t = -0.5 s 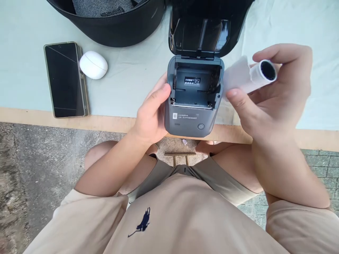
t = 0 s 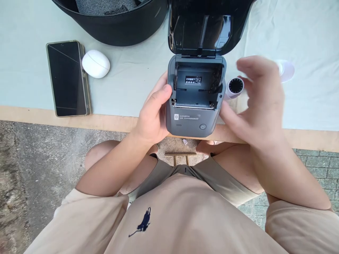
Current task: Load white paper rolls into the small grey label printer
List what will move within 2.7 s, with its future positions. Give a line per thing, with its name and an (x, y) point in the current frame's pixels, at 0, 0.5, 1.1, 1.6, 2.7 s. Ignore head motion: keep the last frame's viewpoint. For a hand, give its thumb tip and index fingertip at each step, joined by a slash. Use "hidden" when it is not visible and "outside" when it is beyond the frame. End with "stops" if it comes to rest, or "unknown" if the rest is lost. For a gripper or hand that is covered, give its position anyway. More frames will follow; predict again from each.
small grey label printer: (195, 95) (202, 100) (200, 105) (188, 94) (190, 94)
thick white paper roll with loose end: (283, 71) (283, 71) (283, 71) (283, 71) (320, 43)
left hand: (169, 79)/(190, 73) (169, 86)/(193, 73) (176, 96)/(189, 75) (169, 82)/(178, 67) (179, 80)/(183, 71)
right hand: (221, 105)/(235, 67) (215, 122)/(230, 67) (206, 118)/(222, 67) (254, 91)/(306, 39) unknown

